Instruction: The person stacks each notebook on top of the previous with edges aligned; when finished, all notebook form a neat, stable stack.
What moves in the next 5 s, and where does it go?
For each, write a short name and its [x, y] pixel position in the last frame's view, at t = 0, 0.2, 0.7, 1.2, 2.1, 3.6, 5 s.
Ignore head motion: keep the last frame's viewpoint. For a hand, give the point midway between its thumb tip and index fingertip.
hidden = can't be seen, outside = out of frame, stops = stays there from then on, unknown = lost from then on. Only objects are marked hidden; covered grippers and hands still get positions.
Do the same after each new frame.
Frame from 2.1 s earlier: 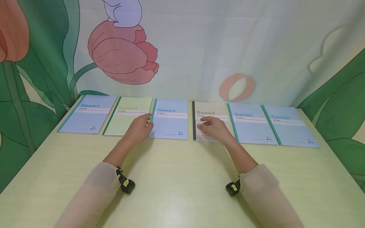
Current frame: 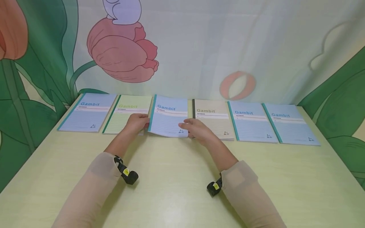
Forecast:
light blue Gambit notebook: [169, 117] [169, 116] [167, 115] [167, 114] [168, 114] [172, 111] [180, 111]
left hand: [152, 117] [154, 118] [152, 118] [151, 118] [151, 118] [154, 118] [162, 119]
right hand: [181, 123] [181, 123] [183, 122] [187, 123] [186, 125] [190, 123] [198, 124]

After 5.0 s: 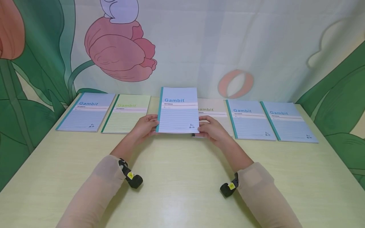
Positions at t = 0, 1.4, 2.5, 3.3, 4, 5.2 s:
light blue Gambit notebook: [179, 110] [190, 110] [201, 112] [207, 114] [211, 115] [213, 117]
left hand: [161, 118] [171, 118] [182, 119] [188, 121] [191, 121] [193, 123]
right hand: [196, 123] [207, 123] [218, 125] [224, 127] [228, 126] [230, 126]

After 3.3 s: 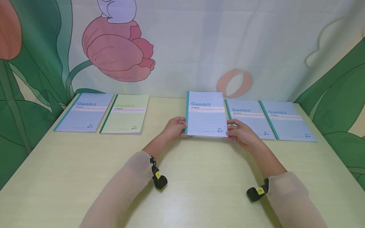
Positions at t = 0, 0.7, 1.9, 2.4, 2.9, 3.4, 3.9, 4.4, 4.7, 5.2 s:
left hand: [187, 121] [190, 121] [192, 123] [192, 123] [191, 124] [191, 124] [190, 124] [190, 125] [191, 122] [208, 117]
right hand: [223, 127] [227, 126] [229, 126] [228, 125] [228, 124] [228, 125] [227, 127] [226, 128] [229, 126] [249, 125]

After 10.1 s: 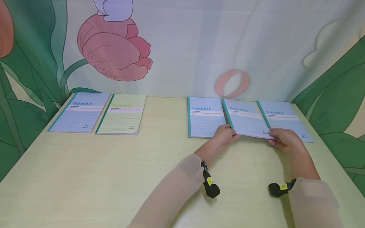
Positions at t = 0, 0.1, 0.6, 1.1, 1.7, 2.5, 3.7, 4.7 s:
light blue Gambit notebook: [246, 118] [246, 118] [247, 118] [247, 117] [243, 116] [237, 115] [227, 111] [219, 111]
left hand: [232, 128] [232, 129] [232, 129] [232, 130] [228, 130] [222, 131] [210, 128] [202, 127]
right hand: [260, 130] [260, 130] [260, 129] [261, 128] [258, 127] [253, 126] [243, 123] [236, 122]

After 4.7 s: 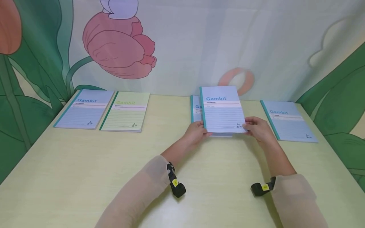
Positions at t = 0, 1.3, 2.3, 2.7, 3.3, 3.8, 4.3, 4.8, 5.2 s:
light blue Gambit notebook: [222, 110] [214, 111] [212, 113] [211, 114] stops
left hand: [205, 126] [198, 126] [196, 125] [195, 126] [191, 124] [191, 125] [191, 128] stops
right hand: [239, 121] [231, 122] [228, 123] [227, 123] [227, 123] [227, 124] [227, 125] stops

